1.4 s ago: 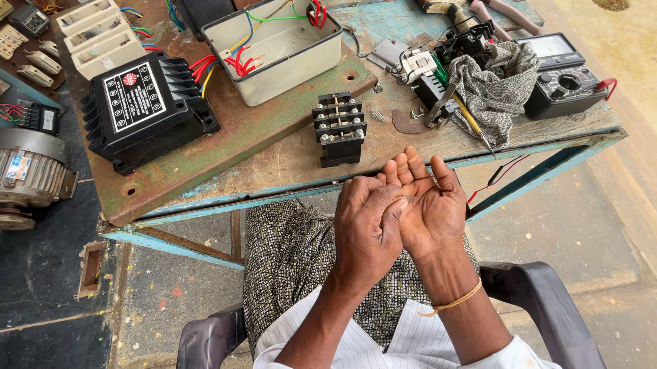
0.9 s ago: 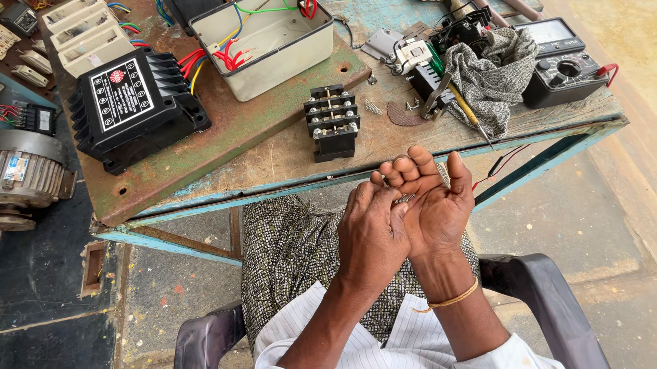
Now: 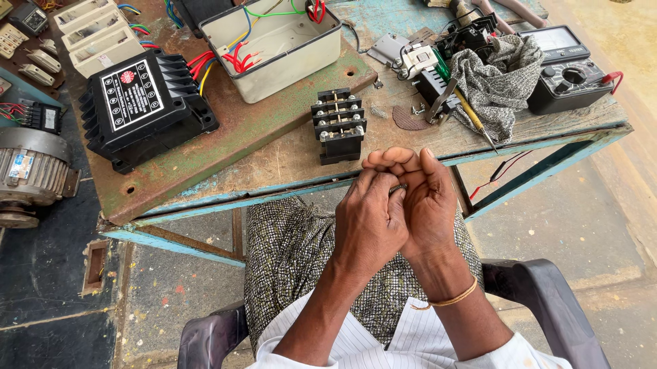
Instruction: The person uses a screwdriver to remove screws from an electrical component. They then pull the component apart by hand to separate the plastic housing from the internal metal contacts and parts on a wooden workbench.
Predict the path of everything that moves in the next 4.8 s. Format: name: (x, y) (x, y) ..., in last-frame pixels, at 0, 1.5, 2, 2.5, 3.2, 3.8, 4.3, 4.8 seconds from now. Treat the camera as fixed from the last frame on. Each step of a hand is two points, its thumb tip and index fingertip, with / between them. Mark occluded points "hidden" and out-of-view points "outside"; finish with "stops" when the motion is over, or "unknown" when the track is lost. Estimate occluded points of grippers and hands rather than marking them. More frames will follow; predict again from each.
small metal screw: (399, 187) (388, 179) (389, 178) (394, 171) hidden hidden hidden hidden
left hand: (403, 194)/(396, 183) (380, 176)/(394, 178) (387, 183)/(394, 181) (392, 174)/(396, 171) (385, 156)/(383, 142) (368, 152)/(310, 79) (368, 159)/(327, 89) (316, 102)/(336, 101)
right hand: (429, 154)/(390, 158) (394, 186)/(393, 175) (392, 185)/(390, 169) (393, 185)/(394, 169) (407, 100)/(409, 94) (394, 89)/(390, 81) (375, 111)/(360, 111) (372, 115)/(359, 104)

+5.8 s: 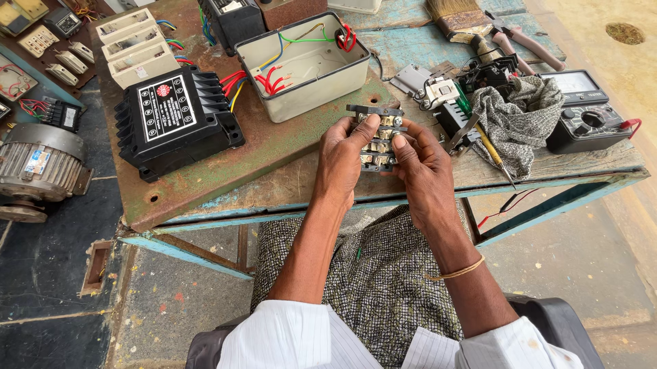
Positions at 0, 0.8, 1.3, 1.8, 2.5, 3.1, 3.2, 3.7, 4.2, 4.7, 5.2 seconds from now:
black contactor block with metal terminals: (377, 138) (406, 109) (402, 110) (385, 116) (395, 116) (390, 116) (392, 120) (373, 125) (360, 126) stops
small brass contact pieces: hidden hidden hidden hidden hidden (396, 151) (398, 149) (411, 136) (401, 145) (390, 155) (390, 155)
left hand: (373, 116)/(379, 123) (429, 122)/(397, 117) (426, 137)/(392, 122) (403, 104)/(371, 125) (416, 127)/(393, 120) (402, 108)/(390, 108) (399, 110)/(391, 114) (367, 113)/(369, 119) (351, 117)/(355, 120) (351, 117)/(355, 122) (349, 122)/(352, 115)
right hand: (396, 138)/(395, 120) (419, 121)/(417, 122) (417, 125)/(409, 114) (424, 117)/(411, 113) (411, 123)/(402, 112) (421, 122)/(408, 119) (420, 116)/(407, 109) (434, 108)/(406, 109) (432, 90)/(381, 110) (436, 102)/(398, 89) (436, 113)/(394, 97)

